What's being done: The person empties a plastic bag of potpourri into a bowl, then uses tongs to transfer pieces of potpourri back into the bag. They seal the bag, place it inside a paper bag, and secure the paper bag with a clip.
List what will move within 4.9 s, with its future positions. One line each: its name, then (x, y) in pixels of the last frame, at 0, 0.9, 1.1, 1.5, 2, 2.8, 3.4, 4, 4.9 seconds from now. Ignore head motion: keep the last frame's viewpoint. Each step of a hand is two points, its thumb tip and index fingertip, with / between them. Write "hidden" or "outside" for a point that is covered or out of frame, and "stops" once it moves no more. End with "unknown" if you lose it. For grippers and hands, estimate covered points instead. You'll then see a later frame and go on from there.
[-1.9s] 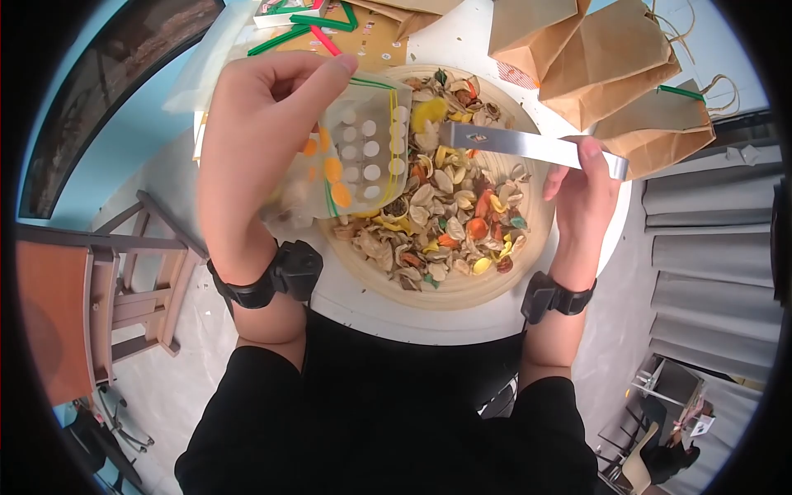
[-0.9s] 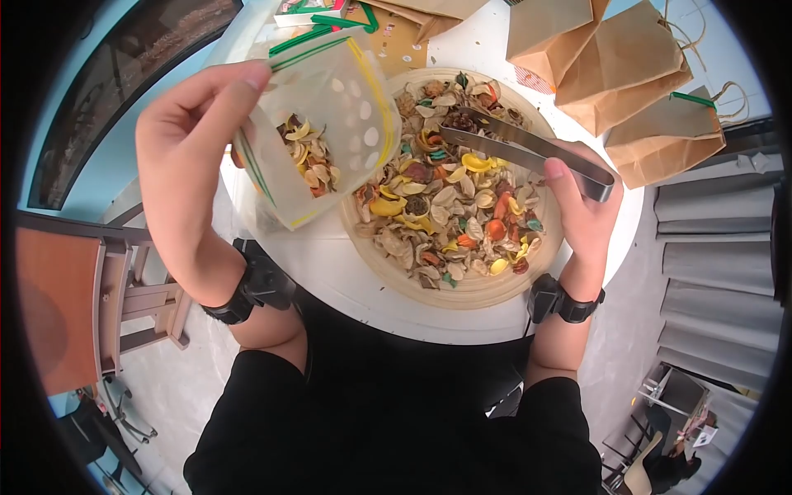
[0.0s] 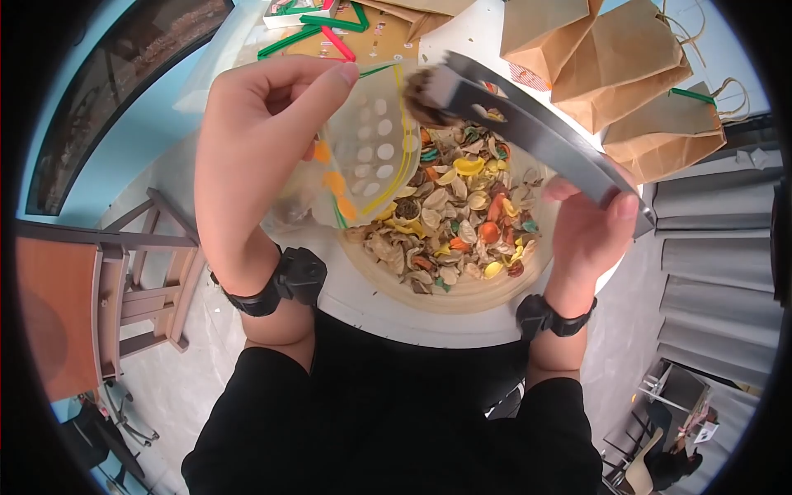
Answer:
metal tongs: (542, 134) (533, 145) (542, 142) (563, 132) (544, 150) (602, 180) (550, 178) (526, 157) (567, 184)
right hand: (626, 205)/(586, 154) (557, 143)/(550, 144) (576, 143)/(564, 139) (605, 137)/(586, 137) (576, 138)/(561, 150) (640, 160)/(624, 166) (578, 153)/(566, 166) (599, 160)/(560, 154) (606, 175)/(590, 179)

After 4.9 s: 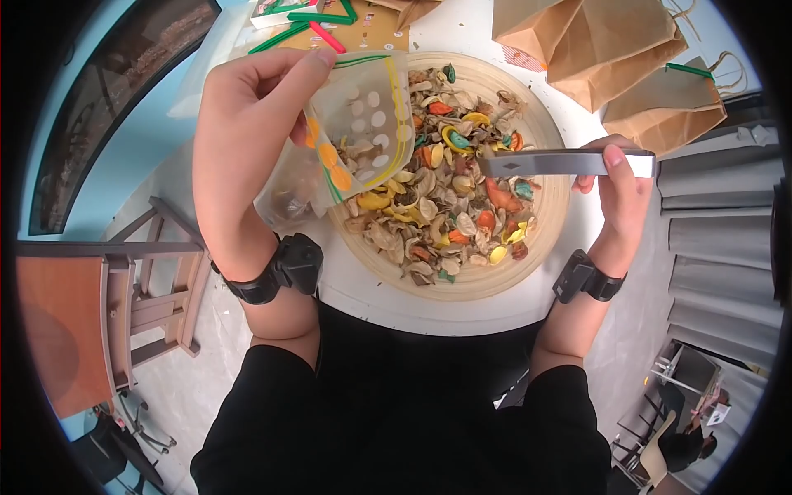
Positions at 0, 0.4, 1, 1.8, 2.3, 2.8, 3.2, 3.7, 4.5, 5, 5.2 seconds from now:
clear zip bag with orange and white dots: (342, 139) (343, 140) (342, 141) (340, 141) (341, 140) (340, 144) (327, 162) (228, 169) (238, 137) (225, 143) (227, 147)
metal tongs: (567, 162) (578, 183) (534, 130) (576, 135) (535, 151) (553, 134) (533, 144) (574, 152) (415, 89) (430, 128) (395, 146)
left hand: (331, 53)/(329, 75) (330, 55)/(329, 77) (333, 55)/(330, 78) (330, 54)/(328, 80) (333, 55)/(328, 83) (334, 59)/(331, 84) (301, 96)/(302, 103) (105, 128)/(120, 101) (143, 88)/(158, 65) (142, 98)/(159, 77) (141, 101)/(160, 75)
right hand: (606, 151)/(590, 155) (601, 167)/(594, 172) (604, 136)/(571, 125) (611, 120)/(594, 128) (564, 126)/(554, 146) (596, 121)/(574, 126) (605, 147)/(569, 139) (622, 159)/(599, 155) (398, 109)/(435, 82) (412, 144)/(428, 100) (373, 168)/(381, 122)

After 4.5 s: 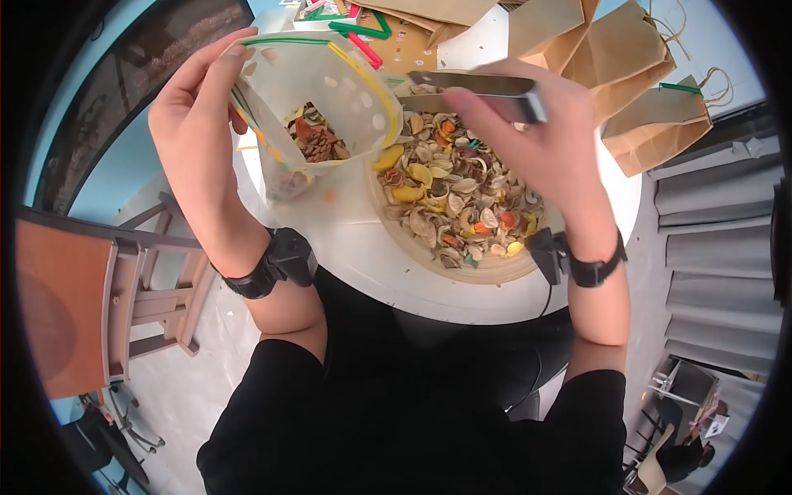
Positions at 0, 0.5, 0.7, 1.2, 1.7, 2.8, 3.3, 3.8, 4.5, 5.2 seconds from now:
clear zip bag with orange and white dots: (314, 114) (308, 115) (309, 117) (325, 115) (369, 136) (408, 140) (404, 143) (402, 136) stops
metal tongs: (473, 94) (483, 123) (452, 137) (499, 275) (606, 146) (572, 165) (550, 142) (564, 155) (539, 134) (562, 133)
left hand: (234, 49)/(245, 35) (232, 58)/(246, 46) (232, 60)/(247, 44) (257, 51)/(269, 40) (344, 68)/(346, 62) (410, 71)/(400, 60) (412, 68)/(402, 58) (408, 66)/(401, 59) (408, 65)/(406, 61) (410, 67)/(407, 65)
right hand: (462, 106)/(486, 91) (469, 134)/(481, 103) (432, 153)/(441, 117) (478, 258)/(479, 230) (638, 138)/(622, 140) (592, 153)/(579, 157) (578, 132)/(557, 123) (590, 143)/(574, 147) (576, 125)/(557, 122) (587, 124)/(569, 129)

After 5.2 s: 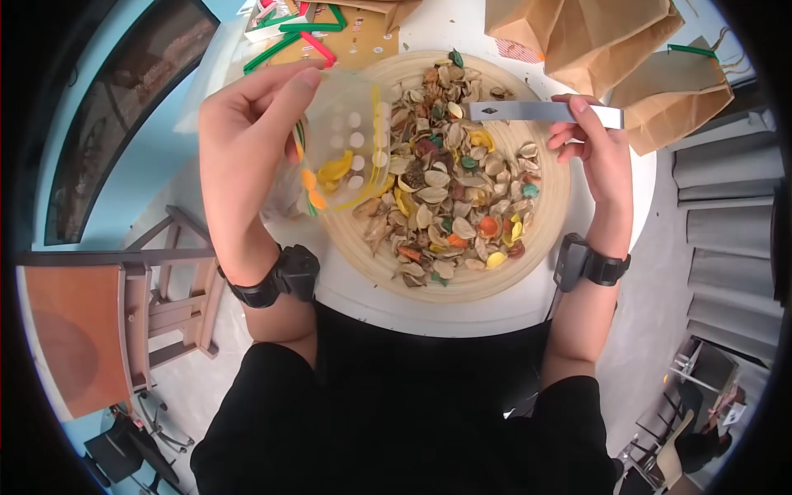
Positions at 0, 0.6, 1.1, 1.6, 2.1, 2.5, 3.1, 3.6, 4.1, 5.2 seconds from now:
clear zip bag with orange and white dots: (337, 148) (337, 147) (323, 150) (305, 143) (324, 149) (275, 149) (186, 178) (290, 187) (313, 178) (378, 385)
metal tongs: (546, 113) (541, 120) (562, 120) (533, 138) (506, 124) (570, 154) (572, 126) (559, 128) (532, 121) (550, 162)
left hand: (310, 75)/(318, 69) (314, 75)/(319, 71) (284, 76)/(296, 67) (254, 93)/(266, 81) (302, 87)/(308, 74) (179, 93)/(191, 72) (104, 150)/(115, 122) (147, 173)/(145, 122) (309, 258)/(278, 179) outside/(213, 420)
right hand: (575, 99)/(556, 106) (574, 103)/(553, 109) (603, 106)/(582, 103) (556, 116)/(544, 123) (553, 108)/(525, 107) (604, 145)/(591, 130) (612, 115)/(594, 116) (601, 109)/(592, 122) (564, 117)/(557, 126) (492, 390)/(477, 360)

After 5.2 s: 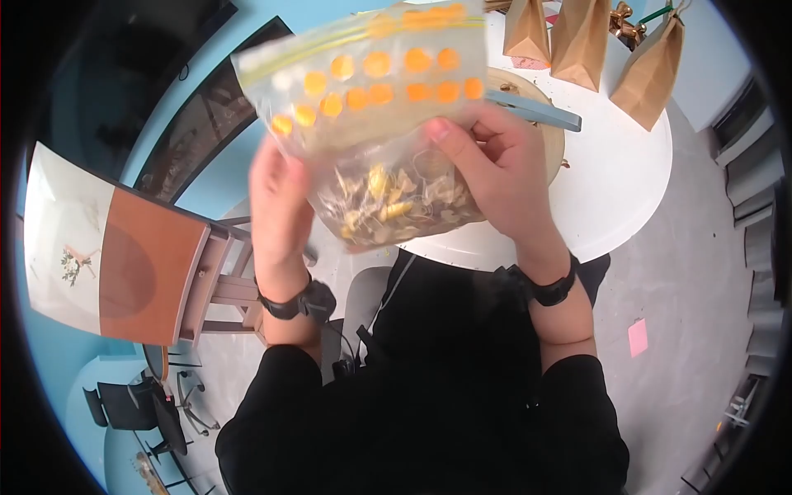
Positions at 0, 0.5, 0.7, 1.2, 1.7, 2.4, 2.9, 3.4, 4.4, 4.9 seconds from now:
clear zip bag with orange and white dots: (377, 130) (457, 172) (464, 187) (535, 213) (530, 226) (536, 230) (545, 232) (526, 236) (542, 252) (544, 244)
left hand: (290, 145)/(308, 107) (413, 205)/(417, 188) (413, 204)/(423, 194) (444, 201)/(451, 183) (462, 188)/(472, 190) (490, 197)/(494, 200) (519, 197)/(519, 202) (525, 206)/(523, 199) (538, 227)/(529, 218) (528, 216)/(525, 208)
right hand: (433, 135)/(436, 143) (530, 120)/(514, 117) (550, 135)/(532, 130) (609, 195)/(593, 190) (625, 198)/(603, 196) (618, 202)/(604, 194) (620, 204)/(622, 194) (523, 143)/(534, 153) (544, 172)/(534, 170) (621, 157)/(597, 189)

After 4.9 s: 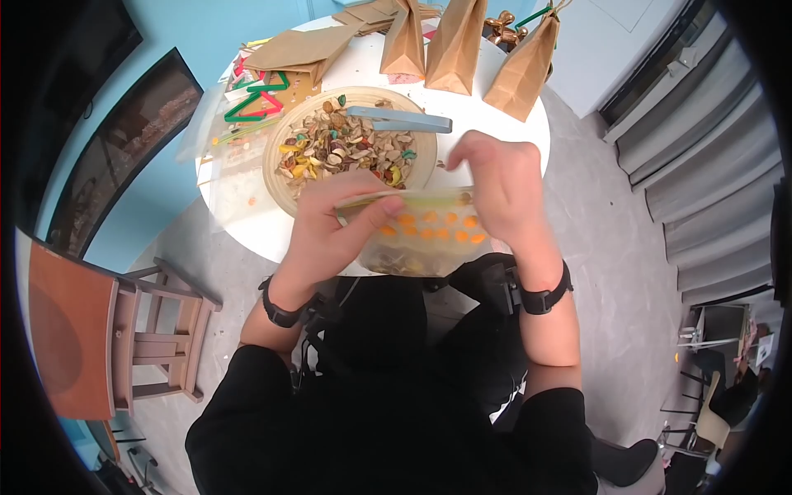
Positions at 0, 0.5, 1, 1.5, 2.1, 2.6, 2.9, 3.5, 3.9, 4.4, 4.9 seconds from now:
clear zip bag with orange and white dots: (421, 230) (419, 227) (458, 248) (447, 230) (475, 204) (583, 285) (583, 310) (598, 334) (626, 333) (682, 283) (612, 272)
brown paper gift bag: (454, 47) (454, 47) (454, 47) (454, 47) (454, 47) (454, 47) (456, 39) (698, 133) (573, 210) (567, 232) (559, 260)
left hand: (399, 206)/(396, 201) (387, 201)/(383, 188) (455, 219)/(445, 209) (404, 203)/(398, 192) (482, 106)/(461, 126) outside outside/(456, 6) (697, 67)/(693, 56) (571, 160)/(579, 158) (601, 195)/(591, 199) (617, 209)/(599, 214)
right hand: (473, 137)/(460, 172) (472, 142)/(468, 159) (451, 167)/(462, 178) (448, 158)/(472, 177) (500, 207)/(493, 205) (612, 281)/(596, 279) (610, 310)/(598, 306) (625, 336)/(616, 324) (651, 347)/(650, 336) (688, 298)/(679, 288) (622, 303)/(631, 291)

